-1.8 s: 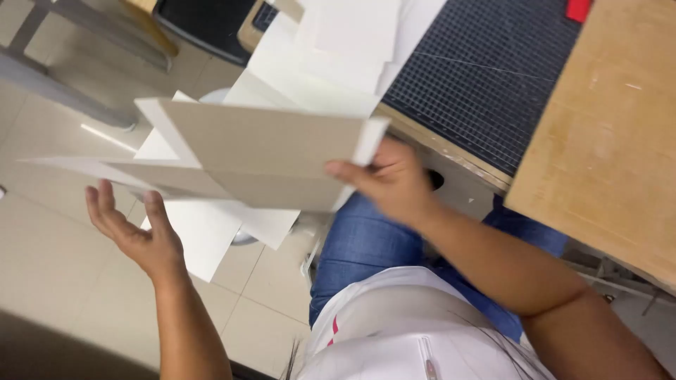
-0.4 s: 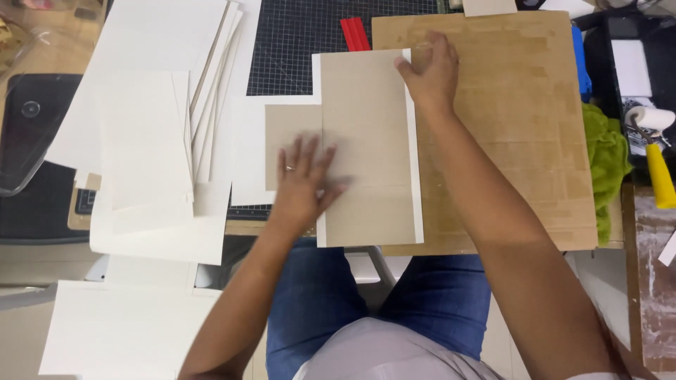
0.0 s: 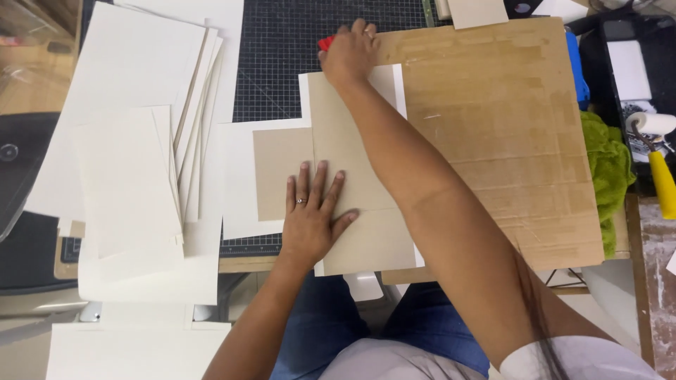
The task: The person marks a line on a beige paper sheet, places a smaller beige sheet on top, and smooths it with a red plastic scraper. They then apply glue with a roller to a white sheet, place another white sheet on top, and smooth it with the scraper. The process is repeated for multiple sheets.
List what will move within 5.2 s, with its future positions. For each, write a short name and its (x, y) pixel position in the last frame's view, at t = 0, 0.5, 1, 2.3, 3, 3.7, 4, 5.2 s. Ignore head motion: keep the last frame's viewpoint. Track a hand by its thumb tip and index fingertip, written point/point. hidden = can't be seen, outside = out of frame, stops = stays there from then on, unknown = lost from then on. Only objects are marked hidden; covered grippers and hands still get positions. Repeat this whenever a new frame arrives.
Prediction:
T-shaped beige board backed with white paper: (338, 171) (333, 164) (342, 166) (362, 163) (363, 166) (362, 170) (353, 174) (334, 166)
red plastic scraper: (328, 43) (350, 21) (523, 147) (531, 164) stops
thin dark glue brush: (659, 144) (659, 144) (659, 144) outside outside outside outside (437, 136)
left hand: (358, 214)/(342, 174) (352, 209)/(337, 167) (352, 217)/(344, 176) (359, 219)/(356, 180) (361, 223)/(359, 184) (360, 223)/(357, 186) (367, 205)/(353, 179) (386, 168)/(382, 146)
right hand: (320, 52)/(342, 36) (366, 11)/(356, 19) (531, 143)/(533, 130) outside outside outside outside (431, 122)/(437, 139)

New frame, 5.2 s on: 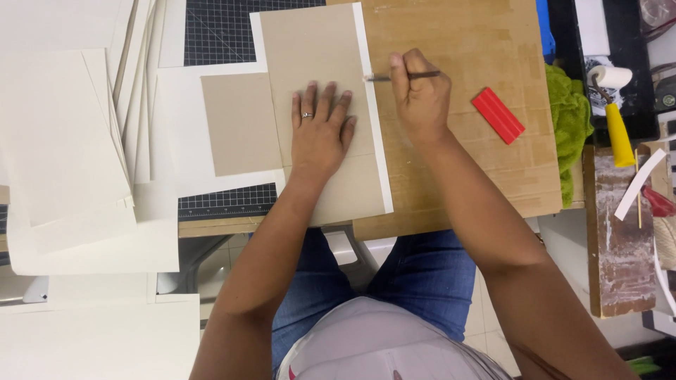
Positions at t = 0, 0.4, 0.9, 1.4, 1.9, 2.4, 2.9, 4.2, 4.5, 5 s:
thin dark glue brush: (405, 76) (418, 144) (411, 109) (409, 87) (399, 99) (399, 36) (409, 62) (404, 53) (405, 100) (417, 131)
right hand: (397, 58)/(405, 79) (407, 129)/(414, 145) (390, 102)/(403, 119) (390, 76)/(405, 99) (378, 95)/(394, 114) (380, 22)/(396, 50) (394, 43)/(397, 67) (388, 35)/(396, 58) (392, 81)/(403, 105) (399, 120)/(409, 139)

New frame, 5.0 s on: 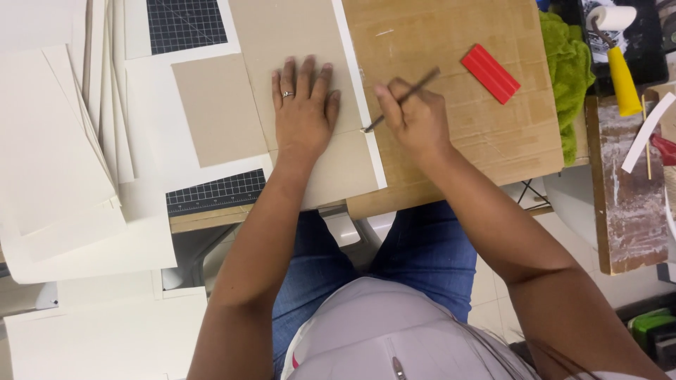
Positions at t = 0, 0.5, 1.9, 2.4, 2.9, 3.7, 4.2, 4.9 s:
T-shaped beige board backed with white paper: (280, 99) (279, 99) (278, 96) (278, 96) (278, 96) (281, 96) (203, 101) (160, 118)
thin dark glue brush: (401, 99) (401, 51) hidden (627, 47) hidden hidden hidden hidden
small beige cardboard panel: hidden hidden hidden outside outside outside (365, 88) (262, 98)
left hand: (336, 92)/(328, 66) (336, 92)/(328, 66) (105, 111)/(76, 96) (209, 137)/(201, 116) (178, 152)/(156, 128) (166, 128)/(122, 120) (35, 123)/(12, 108) (185, 102)/(179, 77)
right hand: (380, 89)/(394, 108) (375, 43)/(395, 72) unknown

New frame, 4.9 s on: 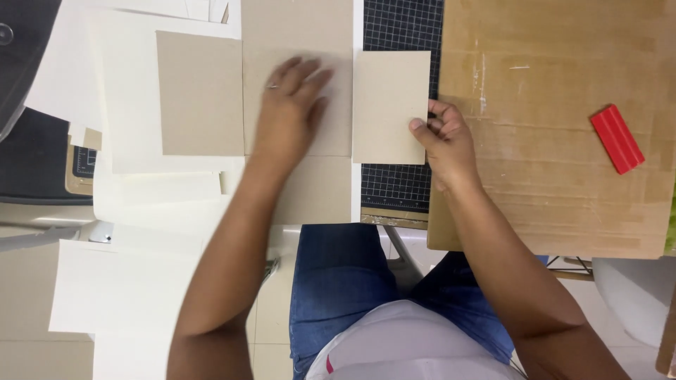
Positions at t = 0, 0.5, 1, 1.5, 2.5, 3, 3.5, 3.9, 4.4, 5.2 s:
left hand: (320, 94)/(325, 68) (337, 89)/(353, 71) (337, 89)/(356, 75) (337, 89)/(355, 74) (337, 92)/(356, 73) (338, 93)/(355, 74) (361, 128)/(355, 77) (360, 127)/(361, 78) (360, 129)/(360, 82) (358, 132)/(357, 87)
right hand: (414, 119)/(424, 102) (412, 112)/(421, 94) (410, 111)/(419, 94) (408, 112)/(418, 95) (405, 113)/(428, 83) (404, 113)/(424, 81) (402, 116)/(422, 78) (403, 117)/(422, 79) (403, 117)/(420, 80) (398, 93)/(409, 74)

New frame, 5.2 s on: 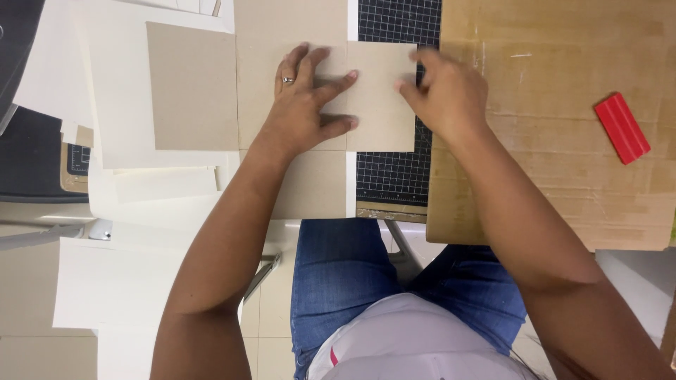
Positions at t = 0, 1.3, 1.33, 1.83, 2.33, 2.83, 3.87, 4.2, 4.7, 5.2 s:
T-shaped beige board backed with white paper: (268, 93) (276, 97) (276, 97) (350, 45) (264, 95) (261, 92) (260, 93) (260, 90) (260, 95) (274, 103)
red plastic scraper: (621, 128) (621, 128) (621, 128) (620, 114) (622, 116) (364, 117) (349, 117) (353, 127) (344, 25) (367, 3)
small beige cardboard panel: (381, 97) (391, 105) (392, 106) (626, 183) (384, 92) stops
left hand: (357, 126)/(354, 79) (289, 208)/(317, 191) (286, 208)/(314, 193) (233, 70)/(225, 48) outside (330, 85)/(323, 45) (328, 88)/(315, 47) (329, 87)/(318, 46) (329, 90)/(318, 50) (360, 173)/(354, 114)
right hand: (397, 85)/(409, 65) (351, 135)/(350, 48) (353, 133)/(351, 45) (611, 114)/(656, 97) (605, 124)/(643, 105) (385, 125)/(366, 98) (365, 128)/(352, 110) (372, 133)/(355, 123) (365, 30)/(349, 12) unknown

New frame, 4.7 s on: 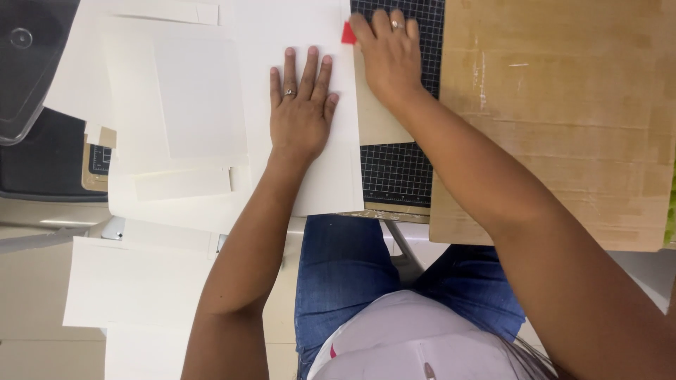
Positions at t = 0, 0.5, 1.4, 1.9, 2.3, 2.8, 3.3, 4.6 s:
T-shaped beige board backed with white paper: (270, 97) (286, 104) (409, 119) (456, 117) (461, 114) (457, 118) (461, 112) (396, 117)
red plastic scraper: (350, 33) (373, 13) outside stops
small beige cardboard panel: (378, 106) (378, 106) (506, 100) (509, 117) stops
glue roller with yellow handle: hidden outside outside outside outside outside outside (528, 123)
left hand: (336, 93)/(326, 55) (366, 171)/(360, 116) (421, 221)/(452, 207) (460, 221)/(496, 204) (463, 224)/(503, 202) (464, 232)/(498, 208) (472, 218)/(488, 193) (459, 138)/(457, 109)

